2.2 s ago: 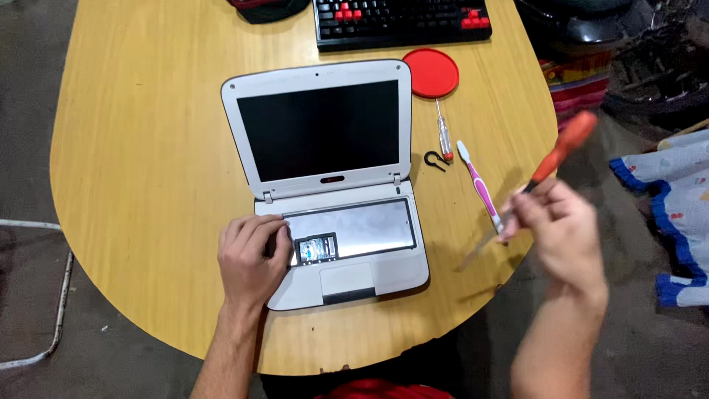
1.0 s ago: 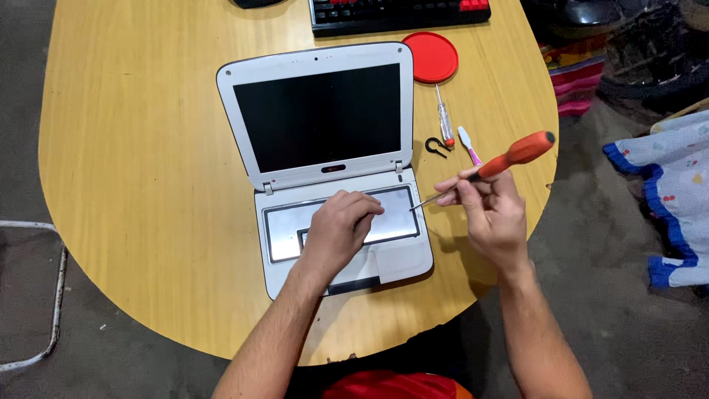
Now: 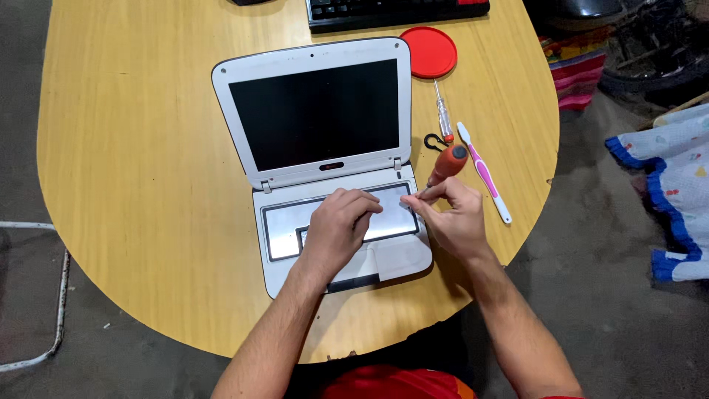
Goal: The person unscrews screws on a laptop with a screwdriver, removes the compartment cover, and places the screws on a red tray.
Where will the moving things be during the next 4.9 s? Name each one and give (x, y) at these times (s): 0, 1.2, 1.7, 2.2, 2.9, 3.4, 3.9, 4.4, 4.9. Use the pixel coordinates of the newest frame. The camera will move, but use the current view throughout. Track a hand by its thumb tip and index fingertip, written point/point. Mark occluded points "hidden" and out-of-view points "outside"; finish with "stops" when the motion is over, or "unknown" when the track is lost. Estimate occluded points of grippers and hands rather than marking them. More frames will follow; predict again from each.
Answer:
large orange-handled screwdriver: (436, 176) (433, 158) (453, 159) (413, 159) (337, 120) (336, 127) (342, 134) (344, 145) (352, 146)
round red tray: (428, 52) (428, 52) (428, 52) (428, 52) (428, 52) (428, 52) (428, 52) (484, 77) (517, 155)
left hand: (370, 210)/(380, 211) (415, 205)/(407, 206) (416, 208)/(416, 200) (418, 201)/(405, 198) (406, 188)/(411, 180) (406, 190)/(410, 180) (405, 193)/(409, 184) (408, 196)/(411, 188) (411, 199)/(415, 191)
right hand: (408, 197)/(419, 196) (407, 204)/(407, 194) (414, 196)/(414, 178) (408, 190)/(410, 185) (416, 214)/(414, 197) (409, 208)/(412, 199) (448, 88)/(457, 84) (495, 102)/(503, 99) (518, 188)/(525, 189)

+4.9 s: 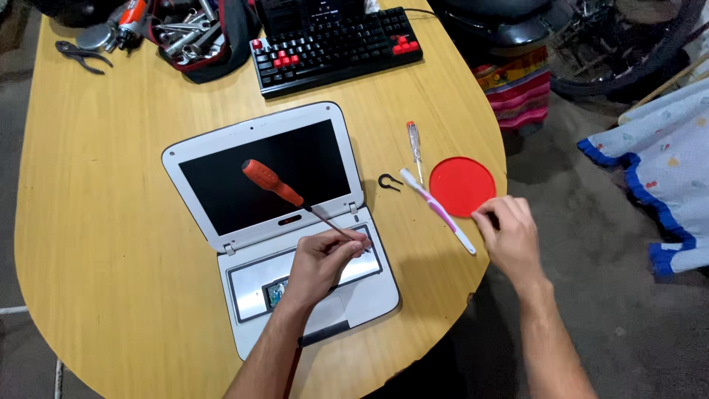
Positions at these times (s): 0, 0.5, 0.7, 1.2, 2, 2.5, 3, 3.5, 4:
large orange-handled screwdriver: (301, 203) (303, 203) (305, 202) (303, 201) (307, 201) (309, 200) (310, 201) (420, 212) (567, 316)
round red tray: (462, 186) (423, 225) (422, 226) (430, 223) stops
left hand: (364, 244)/(368, 236) (366, 244)/(370, 235) (365, 244)/(370, 236) (362, 243)/(366, 235) (363, 244)/(367, 236) (365, 244)/(369, 236) (364, 244)/(368, 236) (403, 293)/(408, 283) (395, 311)/(396, 292)
right hand: (473, 215)/(479, 215) (437, 252)/(444, 253) (443, 238)/(446, 237) (429, 255)/(438, 238) (390, 190)/(367, 195) (384, 179)/(377, 167) (369, 188)/(372, 144) (421, 289)/(421, 259) (497, 299)/(482, 310)

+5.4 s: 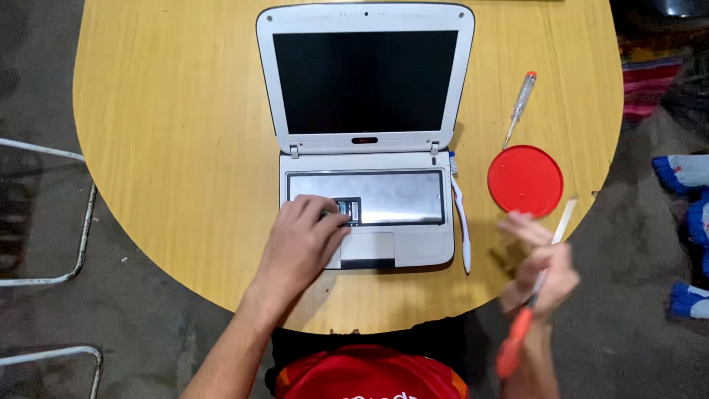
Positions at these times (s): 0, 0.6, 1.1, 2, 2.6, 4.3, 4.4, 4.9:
large orange-handled screwdriver: (530, 305) (469, 317) (469, 314) (469, 315) (466, 315) (518, 381) (539, 344) (523, 152)
silver metal cover plate with cutout: (366, 198) (366, 198) (366, 198) (366, 198) (369, 198) (199, 123) stops
left hand: (346, 226)/(342, 216) (352, 221)/(345, 222) (353, 230)/(342, 226) (351, 230)/(342, 229) (351, 199)/(353, 187) (534, 346)/(544, 348) (551, 328)/(561, 333) (510, 174)/(526, 140)
right hand: (537, 257)/(526, 261) (466, 279)/(460, 276) (465, 270)/(454, 277) (467, 273)/(457, 274) (461, 267)/(451, 274) (492, 256)/(482, 269) (511, 250)/(505, 265) (452, 202)/(456, 196)

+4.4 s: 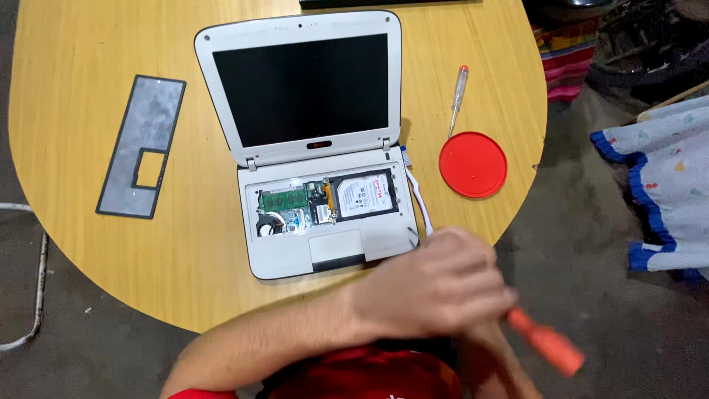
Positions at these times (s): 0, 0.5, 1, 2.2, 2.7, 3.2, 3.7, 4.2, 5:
large orange-handled screwdriver: (504, 310) (460, 137) (483, 173) (443, 165) (433, 158) (453, 173) (443, 167) (436, 170) (442, 172)
left hand: (499, 285)/(508, 289) (445, 156)/(453, 123) (347, 169)/(348, 167) (346, 170)/(347, 169) (422, 183)/(425, 179) (437, 197)/(433, 193) (435, 198)/(422, 192) (434, 200)/(412, 194) (421, 200)/(412, 191)
right hand: (467, 228)/(464, 244) (406, 192)/(409, 186) (411, 197)/(415, 192) (403, 196)/(404, 190) (401, 196)/(408, 198) (452, 168)/(499, 125) (460, 149)/(479, 138) (455, 154)/(451, 140) (406, 192)/(424, 173)

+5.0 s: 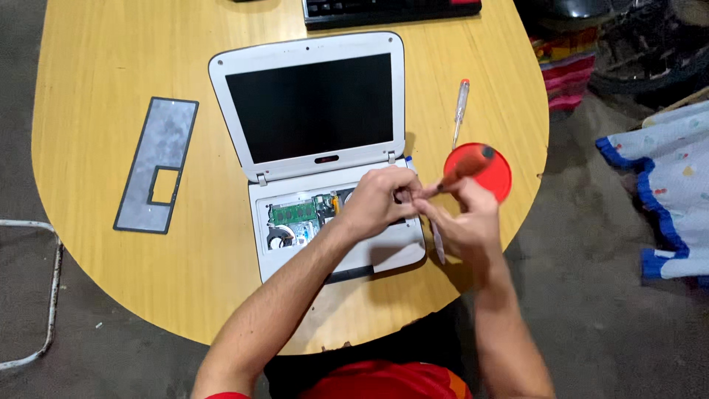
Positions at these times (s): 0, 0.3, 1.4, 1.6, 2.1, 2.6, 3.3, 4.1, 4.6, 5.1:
large orange-handled screwdriver: (448, 181) (447, 163) (447, 170) (401, 140) (369, 121) (362, 128) (357, 136) (412, 128) (414, 131) (419, 131)
left hand: (428, 208)/(418, 199) (420, 209)/(419, 193) (423, 215)/(414, 204) (419, 205)/(407, 197) (418, 198)/(405, 189) (411, 203)/(402, 194) (399, 169)/(393, 166) (410, 179)/(408, 180) stops
right hand: (413, 201)/(430, 182) (415, 196)/(419, 187) (414, 208)/(424, 186) (427, 211)/(430, 190) (407, 213)/(413, 204) (498, 180)/(503, 177) (459, 167)/(461, 160) (403, 169)/(405, 163) (404, 166)/(406, 165) (406, 167)/(409, 167)

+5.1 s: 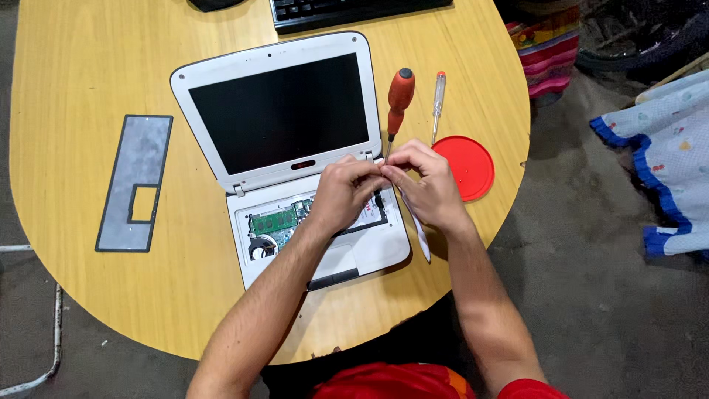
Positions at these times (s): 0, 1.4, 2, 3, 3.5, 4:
large orange-handled screwdriver: (392, 131) (408, 135) (419, 141) (394, 135) (398, 138) (394, 132)
right hand: (382, 168)/(384, 168) (383, 131)/(401, 93) (375, 183)/(385, 164) (373, 176)/(373, 163) (373, 176)/(373, 161) (380, 171)/(373, 155)

